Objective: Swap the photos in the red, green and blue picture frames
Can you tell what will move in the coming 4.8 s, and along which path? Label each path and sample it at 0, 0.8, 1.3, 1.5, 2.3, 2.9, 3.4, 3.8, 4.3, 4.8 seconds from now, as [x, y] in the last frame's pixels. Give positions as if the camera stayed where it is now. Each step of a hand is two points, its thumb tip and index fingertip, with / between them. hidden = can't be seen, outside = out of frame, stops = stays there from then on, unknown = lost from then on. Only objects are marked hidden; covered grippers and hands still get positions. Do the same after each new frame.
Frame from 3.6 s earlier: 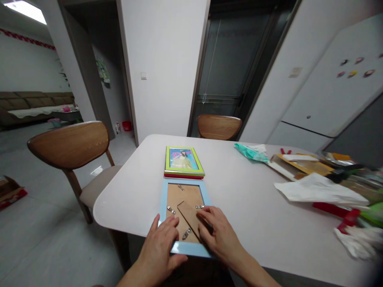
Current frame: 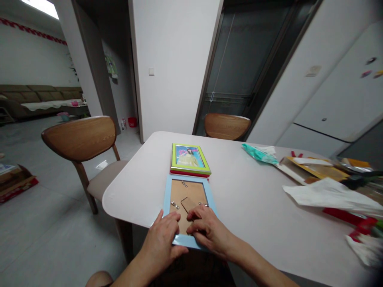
light blue picture frame: [191, 210] [191, 210] [191, 210] [191, 210] [210, 205] [256, 206] stops
brown backing board of the blue frame: [189, 206] [189, 206] [189, 206] [189, 206] [208, 204] hidden hidden hidden hidden hidden
lime green picture frame: [190, 159] [190, 159] [190, 159] [190, 159] [190, 159] [190, 159] [190, 159] [192, 157] [192, 199] [188, 211]
photo of a woman in a yellow dress: [189, 157] [189, 157] [189, 157] [189, 157] [189, 157] [189, 157] [189, 157] [192, 155] [195, 196] hidden
left hand: [183, 252]/[182, 236] [185, 254]/[183, 236] [185, 257]/[183, 234] [186, 256]/[184, 233] [194, 254]/[187, 243] [237, 231]/[236, 207] [191, 200]/[189, 184] [180, 187]/[177, 173] [188, 193]/[181, 174] [164, 210]/[162, 191]
right hand: [194, 231]/[187, 235] [175, 204]/[173, 208] [184, 184]/[185, 187] [182, 183]/[184, 185] [217, 196]/[209, 193] [268, 194]/[268, 188] [216, 168]/[218, 166] [208, 160]/[205, 162] [196, 237]/[188, 202] [165, 251]/[156, 232]

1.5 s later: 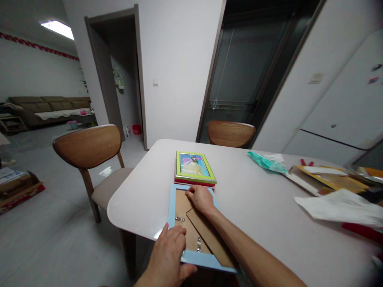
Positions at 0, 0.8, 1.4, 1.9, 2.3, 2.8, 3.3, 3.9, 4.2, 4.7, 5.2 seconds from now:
light blue picture frame: [196, 223] [217, 218] [267, 220] stops
brown backing board of the blue frame: [195, 222] [216, 217] hidden hidden hidden hidden hidden hidden hidden hidden hidden
lime green picture frame: [194, 167] [194, 167] [194, 167] [194, 167] [197, 166] [200, 212] [194, 223] stops
photo of a woman in a yellow dress: [194, 165] [194, 165] [194, 165] [194, 165] [197, 164] [202, 208] hidden hidden hidden hidden hidden
left hand: [193, 274]/[191, 247] [202, 271]/[195, 259] [247, 247]/[245, 220] [197, 211]/[195, 194] [186, 197]/[183, 183] [195, 205]/[187, 184] [170, 221]/[167, 201] [171, 226]/[170, 204] stops
right hand: [188, 192]/[189, 195] [225, 207]/[216, 204] [280, 206]/[278, 199] [222, 178]/[224, 175] [213, 170]/[211, 171] [204, 253]/[195, 215] [171, 267]/[162, 245] [210, 215]/[204, 214] [209, 211]/[204, 211] [175, 214]/[176, 217] [192, 232]/[184, 228]

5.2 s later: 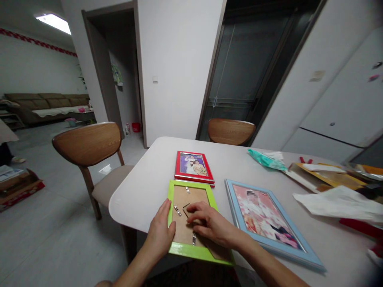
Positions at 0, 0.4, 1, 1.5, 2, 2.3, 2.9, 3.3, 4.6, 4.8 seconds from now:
lime green picture frame: [194, 218] [195, 218] [198, 219] [197, 220] [202, 226] [202, 226] [202, 219] [209, 217] [209, 220] [209, 220]
brown backing board of the green frame: [193, 216] [194, 216] [195, 217] [195, 218] [192, 210] [156, 206] [146, 207] stops
photo of a woman in a yellow dress: hidden hidden hidden hidden hidden [196, 216] [198, 216] [198, 204] [170, 211] [166, 197]
left hand: [170, 222]/[170, 202] [170, 221]/[170, 201] [170, 222]/[171, 202] [171, 223]/[171, 202] [177, 210]/[176, 200] [148, 200]/[150, 199] [155, 209]/[154, 195] [207, 232]/[208, 204] [162, 237]/[173, 219] [157, 216]/[165, 201]
right hand: [193, 227]/[185, 224] [191, 237]/[187, 234] [187, 190]/[186, 192] [195, 220]/[194, 208] [193, 212]/[191, 203] [209, 206]/[208, 195] [219, 208]/[218, 192] [218, 198]/[218, 182] [202, 214]/[196, 205] [197, 212]/[190, 205]

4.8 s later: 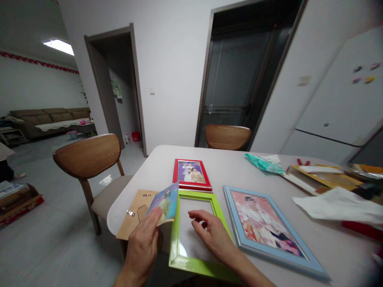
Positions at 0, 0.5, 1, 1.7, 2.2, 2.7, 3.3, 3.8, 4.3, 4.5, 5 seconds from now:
brown backing board of the green frame: [141, 215] [141, 215] [141, 215] [141, 215] [144, 217] [155, 216] [196, 224] stops
photo of a woman in a yellow dress: [163, 207] [204, 223] [201, 225] [199, 224] [199, 224] [199, 224] hidden hidden hidden hidden hidden
left hand: [155, 227]/[162, 212] [180, 229]/[174, 213] [190, 264]/[196, 241] [192, 251]/[198, 239] [137, 244]/[142, 218] [143, 239]/[145, 220] [195, 258]/[192, 235] [189, 276]/[188, 256] stops
right hand: [194, 221]/[187, 215] [219, 207]/[210, 201] [211, 207]/[204, 200] [207, 211]/[208, 202] [172, 228]/[171, 216] [164, 241]/[160, 212] [217, 251]/[205, 234] [202, 256]/[192, 248] [213, 238]/[204, 229] [216, 224]/[209, 222] [207, 224]/[200, 217]

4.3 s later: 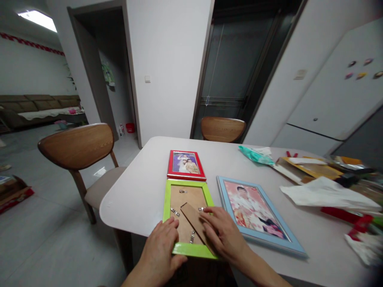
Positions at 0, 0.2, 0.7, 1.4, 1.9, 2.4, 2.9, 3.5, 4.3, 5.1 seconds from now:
lime green picture frame: [190, 216] [190, 216] [190, 216] [190, 216] [190, 216] [190, 220] [238, 214] [267, 209] [256, 209] [256, 209]
brown backing board of the green frame: [189, 214] [189, 214] [189, 214] [189, 214] [189, 214] [190, 216] [223, 209] hidden hidden hidden
red picture frame: [186, 164] [186, 164] [186, 164] [186, 164] [186, 164] [186, 164] [186, 164] [186, 164] [184, 164] [185, 204]
left hand: [181, 261]/[181, 243] [180, 259]/[180, 241] [181, 262]/[181, 243] [178, 263]/[181, 240] [179, 263]/[180, 241] [189, 264]/[189, 243] [226, 254]/[211, 233] [242, 237]/[242, 204] [176, 195]/[175, 180] [169, 201]/[166, 186]
right hand: [205, 225]/[197, 217] [208, 212]/[202, 210] [200, 212]/[193, 206] [180, 200]/[178, 200] [182, 186]/[185, 187] [196, 185]/[195, 188] [211, 210]/[201, 211] [277, 199]/[274, 192] [195, 168]/[199, 169] [174, 256]/[172, 205]

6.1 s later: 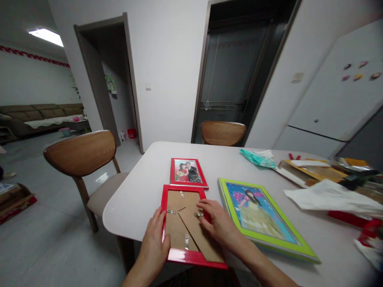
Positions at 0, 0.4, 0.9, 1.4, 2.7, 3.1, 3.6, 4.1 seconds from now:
brown backing board of the red frame: [187, 221] [187, 220] [186, 222] [187, 221] [186, 218] [150, 211] [139, 212] [137, 213]
purple couple photo with beige printed back: hidden hidden hidden hidden hidden [191, 221] [192, 219] [179, 200]
left hand: [164, 232]/[165, 211] [163, 231]/[166, 212] [163, 237]/[167, 214] [165, 236]/[169, 214] [169, 226]/[169, 210] [138, 208]/[135, 199] [144, 214]/[142, 200] [178, 227]/[180, 203]
right hand: [201, 220]/[193, 209] [201, 210]/[198, 212] [171, 214]/[172, 216] [183, 198]/[182, 197] [194, 224]/[188, 210] [201, 212]/[199, 200] [209, 206]/[209, 188] [206, 202]/[206, 185]

